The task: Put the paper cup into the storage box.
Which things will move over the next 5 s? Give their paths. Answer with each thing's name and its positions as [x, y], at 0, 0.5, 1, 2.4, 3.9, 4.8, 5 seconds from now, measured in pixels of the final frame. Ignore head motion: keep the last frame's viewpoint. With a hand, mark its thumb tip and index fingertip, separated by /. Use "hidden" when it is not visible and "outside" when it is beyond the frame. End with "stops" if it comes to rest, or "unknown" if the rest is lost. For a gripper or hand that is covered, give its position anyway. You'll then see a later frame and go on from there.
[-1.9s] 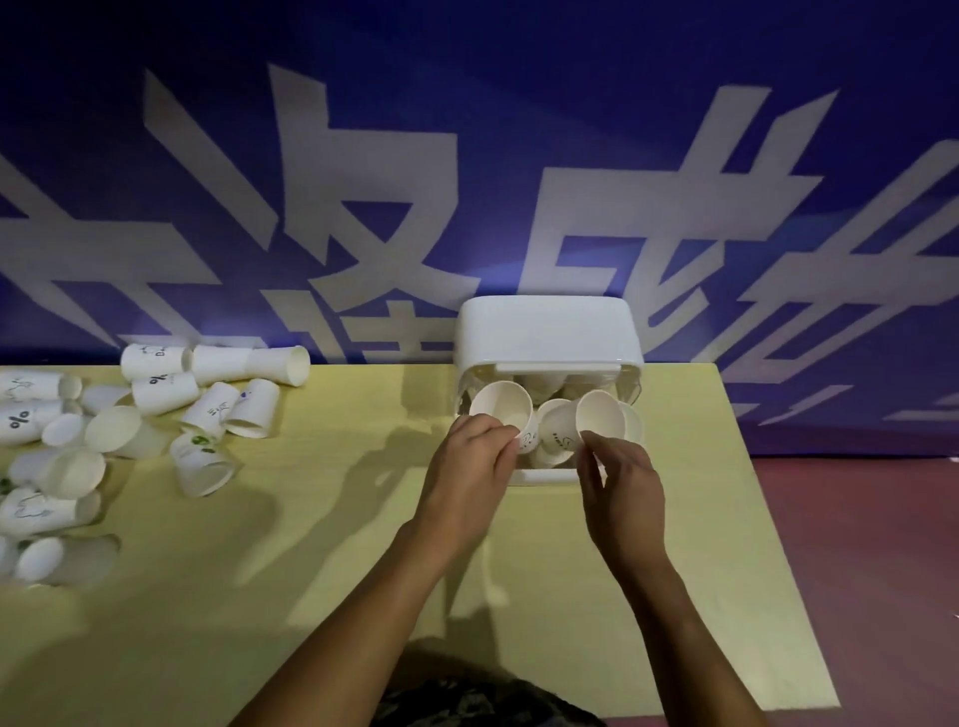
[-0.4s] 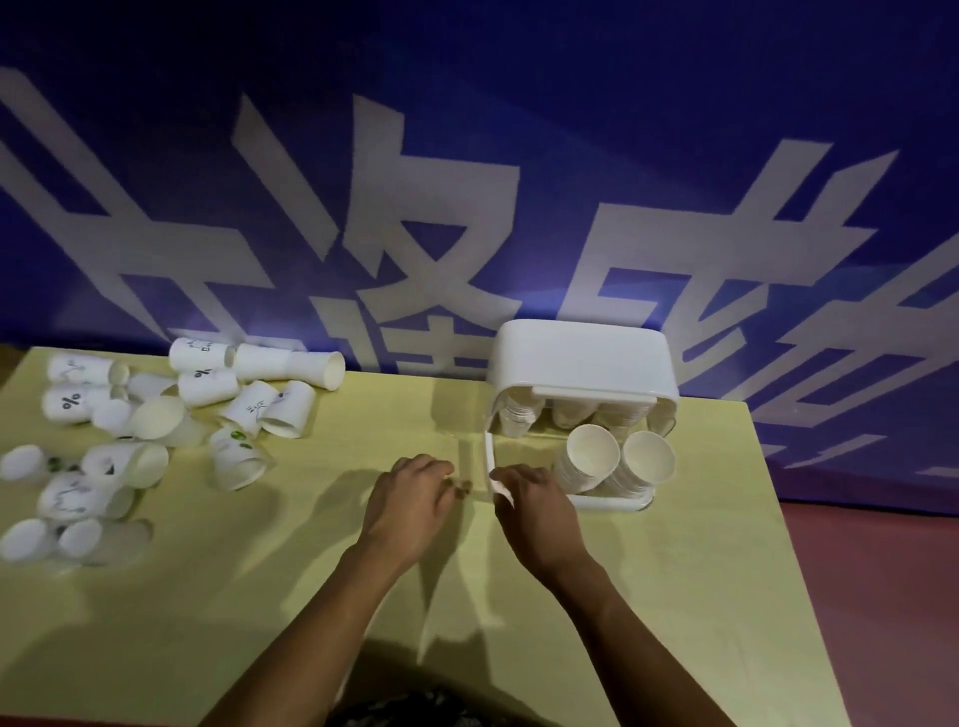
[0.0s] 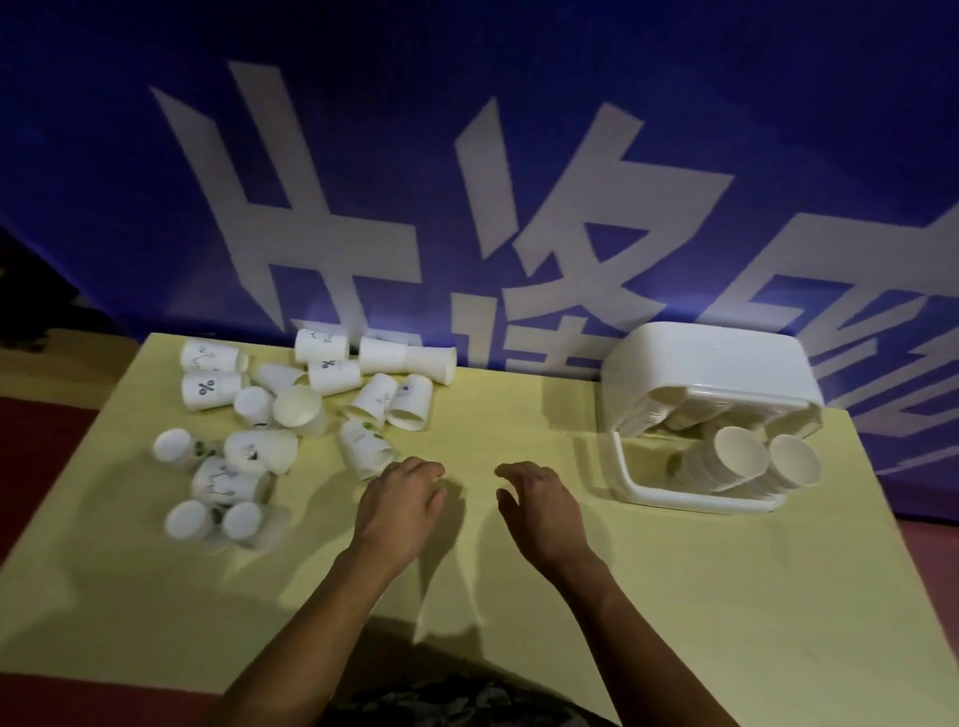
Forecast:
white paper cup: [255, 525] [256, 523] [257, 521] [328, 544] [582, 484] [657, 453] [652, 456]
paper cup with green print: [366, 448] [366, 448] [366, 448] [365, 513] [655, 458] hidden hidden
left hand: [441, 479]/[444, 464] [271, 512]/[273, 491] [261, 512]/[251, 506] [312, 524]/[316, 523] [593, 494]/[593, 510] [671, 469]/[672, 472] [666, 470]/[663, 477]
right hand: [503, 488]/[497, 465] [366, 526]/[365, 511] [361, 492]/[361, 490] [362, 520]/[356, 518] [662, 478]/[651, 480] [691, 496]/[683, 481] [700, 500]/[691, 486]

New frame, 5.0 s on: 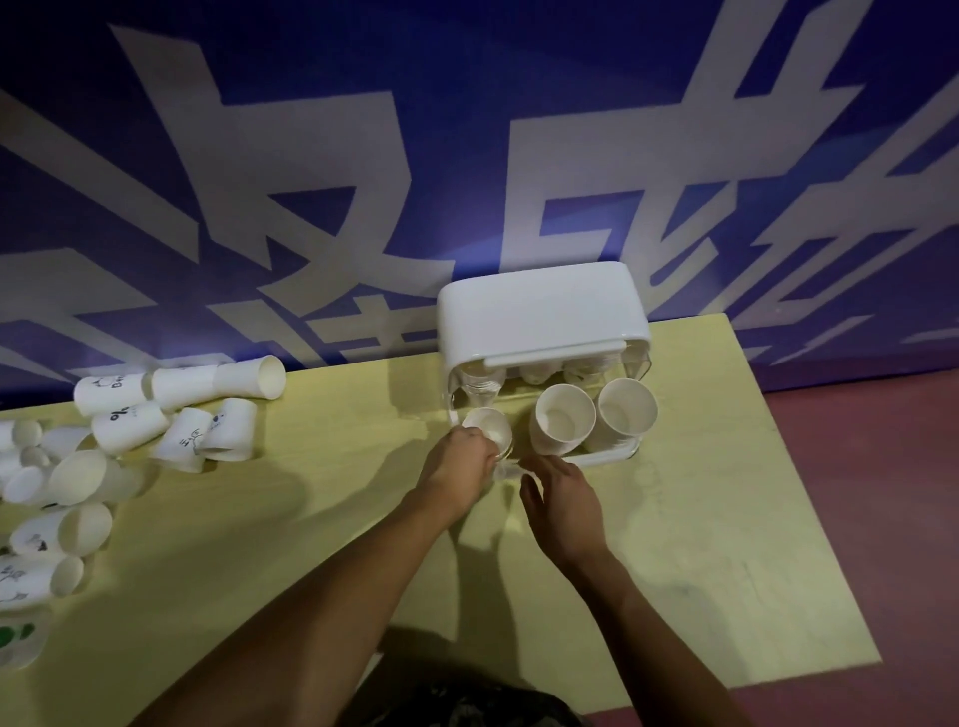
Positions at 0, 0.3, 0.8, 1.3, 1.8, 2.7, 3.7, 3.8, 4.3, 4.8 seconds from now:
paper cup with green leaves: [21, 637] [21, 637] [21, 637] [40, 624] [59, 610] [119, 581] [426, 460] [481, 441] [494, 430] hidden
paper cup with bear drawing: [37, 579] [37, 579] [37, 579] [37, 579] [37, 579] [10, 585] [248, 494] [283, 489] [377, 447] [463, 424]
left hand: [491, 452]/[495, 457] [469, 458]/[472, 440] [197, 563]/[196, 539] outside outside outside [245, 526]/[259, 523] [284, 521]/[300, 515] [381, 481]/[393, 466] [466, 459]/[476, 445]
right hand: [527, 479]/[519, 463] [504, 482]/[501, 468] [311, 540]/[311, 523] [138, 605]/[141, 590] [39, 644]/[53, 625] [67, 606]/[80, 624] [402, 506]/[395, 499] [453, 489]/[444, 472] [492, 471]/[482, 470] [501, 473]/[495, 455]

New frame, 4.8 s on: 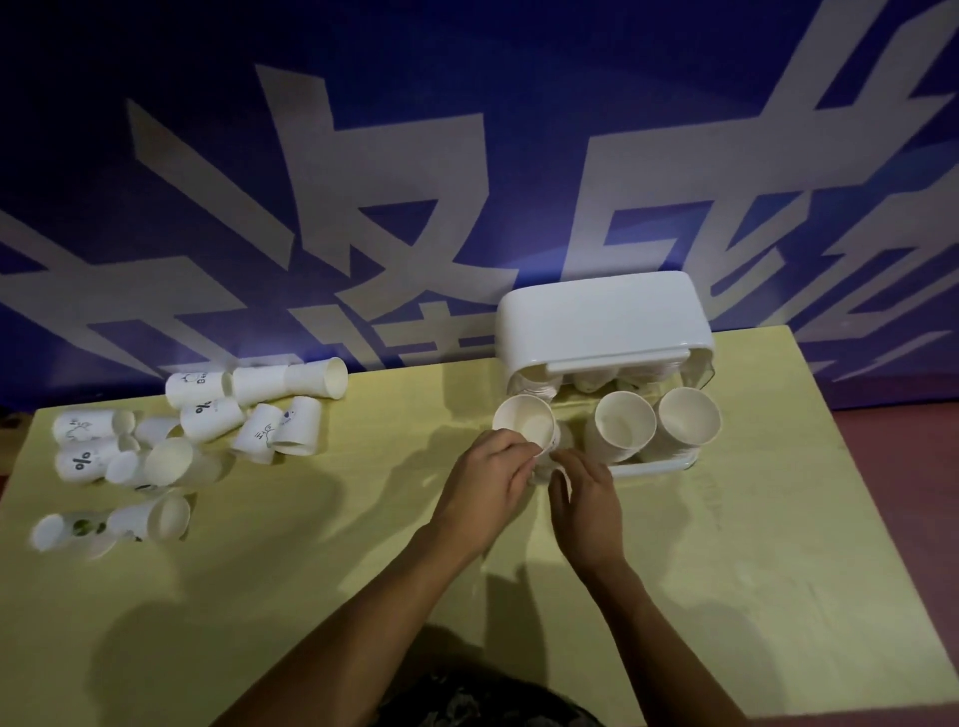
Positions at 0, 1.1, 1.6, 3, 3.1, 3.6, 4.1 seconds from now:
paper cup with bear drawing: [526, 426] [540, 442] [540, 442] [540, 442] [540, 442] [540, 442] hidden
paper cup with dark logo: [150, 519] [150, 519] [151, 521] [146, 512] [154, 512] [203, 483] [373, 465]
paper cup with blue logo: [298, 426] [298, 426] [298, 426] [291, 461] [292, 481] [327, 471] [518, 447]
left hand: [530, 460]/[539, 447] [268, 513]/[265, 492] [154, 536]/[131, 510] [137, 528]/[152, 514] [139, 525]/[153, 514] [185, 505]/[195, 513] [369, 491]/[383, 497]
right hand: [560, 476]/[554, 459] [376, 518]/[371, 504] [266, 534]/[264, 529] [271, 478]/[280, 472] [275, 504]/[276, 506] [322, 496]/[313, 508] [509, 483]/[501, 501]

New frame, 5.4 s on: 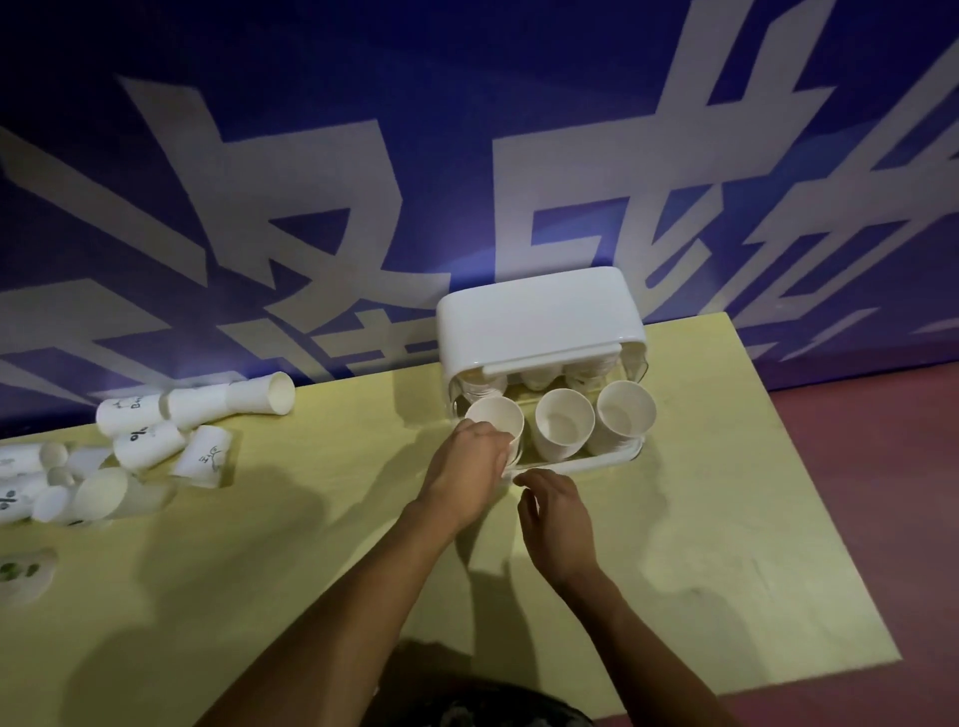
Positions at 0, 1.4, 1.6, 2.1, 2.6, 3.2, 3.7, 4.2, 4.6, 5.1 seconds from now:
white paper cup: [118, 495] [118, 495] [105, 488] [119, 504] [113, 526] [222, 490] [340, 475] [410, 445] [478, 424] [487, 436]
paper cup with bear drawing: [204, 456] [204, 456] [204, 456] [205, 454] [237, 487] [337, 480] [501, 426] [501, 437] hidden hidden
left hand: [500, 445]/[509, 444] [101, 535]/[107, 508] [105, 521]/[116, 494] [107, 534]/[112, 522] [96, 555]/[97, 543] [203, 523]/[209, 511] [332, 502]/[340, 494] [407, 474]/[416, 460] [479, 458]/[487, 442] [486, 465]/[495, 446]
right hand: [530, 500]/[515, 484] [207, 537]/[210, 532] [182, 526]/[172, 529] [184, 474]/[175, 485] [214, 511]/[216, 513] [324, 507]/[318, 520] [491, 465]/[481, 458] [520, 489]/[503, 487] [518, 480]/[505, 458] [513, 508]/[511, 488]

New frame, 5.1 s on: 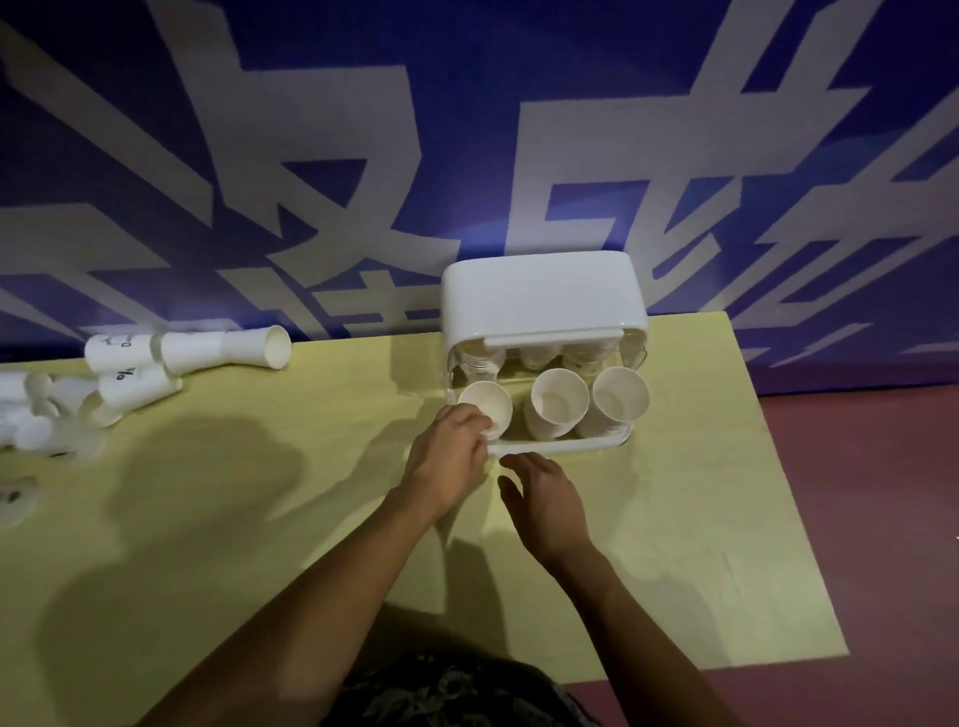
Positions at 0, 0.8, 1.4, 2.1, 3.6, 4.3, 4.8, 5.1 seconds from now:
white paper cup: [58, 438] [58, 438] [72, 437] [90, 511] [419, 408] [492, 412] stops
white paper cup: [256, 348] [256, 348] [259, 343] [233, 418] [496, 410] hidden hidden hidden
left hand: [481, 437]/[492, 419] [85, 478]/[84, 455] [53, 444]/[48, 411] [73, 493]/[82, 478] [423, 439]/[433, 423] [493, 433]/[503, 435] [347, 473]/[346, 450] [194, 498]/[192, 478]
right hand: [503, 480]/[503, 461] [268, 451]/[269, 434] [240, 366]/[265, 358] [216, 425]/[222, 418] [513, 461]/[497, 460] [543, 460]/[535, 450] [432, 473]/[431, 465] [307, 479]/[308, 472]

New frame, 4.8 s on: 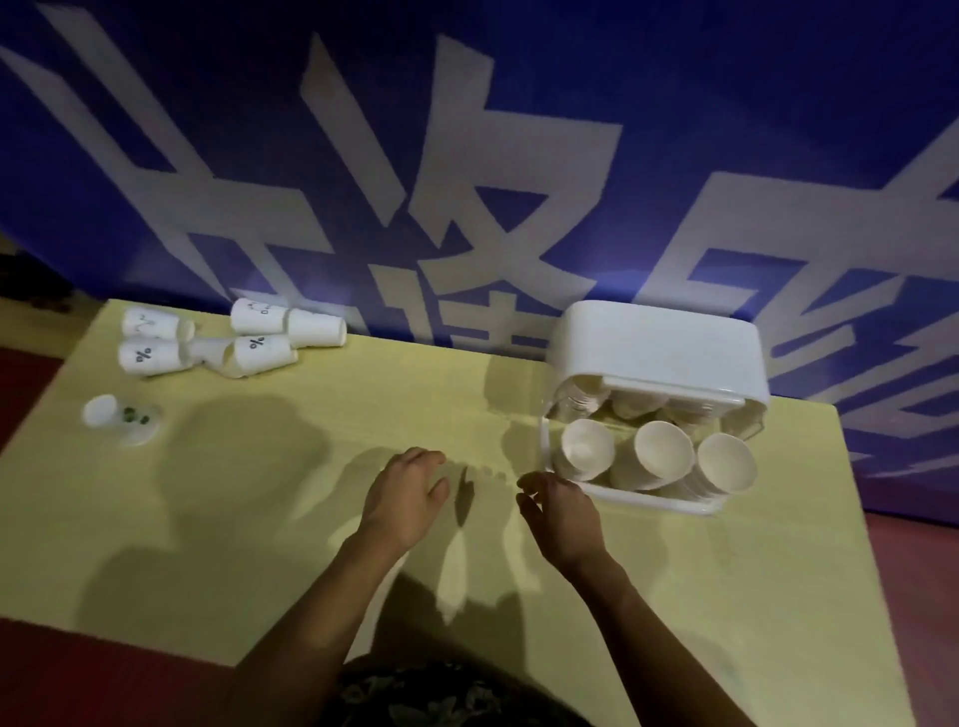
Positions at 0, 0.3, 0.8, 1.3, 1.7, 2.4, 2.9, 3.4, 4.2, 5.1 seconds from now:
paper cup with green leaves: [121, 417] [121, 417] [121, 417] [155, 406] [167, 426] [181, 433] [247, 422] [401, 429] [539, 415] [587, 441]
paper cup with percent sign: [265, 352] [265, 352] [265, 352] [265, 352] [263, 355] [268, 408] [331, 436] [539, 442] [588, 442] hidden
left hand: [445, 472]/[445, 450] [306, 460]/[305, 442] [135, 420]/[116, 390] [136, 404]/[125, 395] [157, 427]/[153, 395] [156, 423]/[170, 418] [224, 425]/[233, 427] [389, 444]/[400, 445] [536, 438]/[544, 430] [533, 450]/[542, 444]
right hand: [522, 492]/[519, 485] [406, 469]/[405, 462] [271, 442]/[274, 436] [242, 386]/[247, 367] [249, 365]/[256, 336] [261, 407]/[271, 409] [322, 450]/[325, 441] [528, 474]/[524, 459] [575, 471]/[573, 473] [556, 493]/[556, 502]

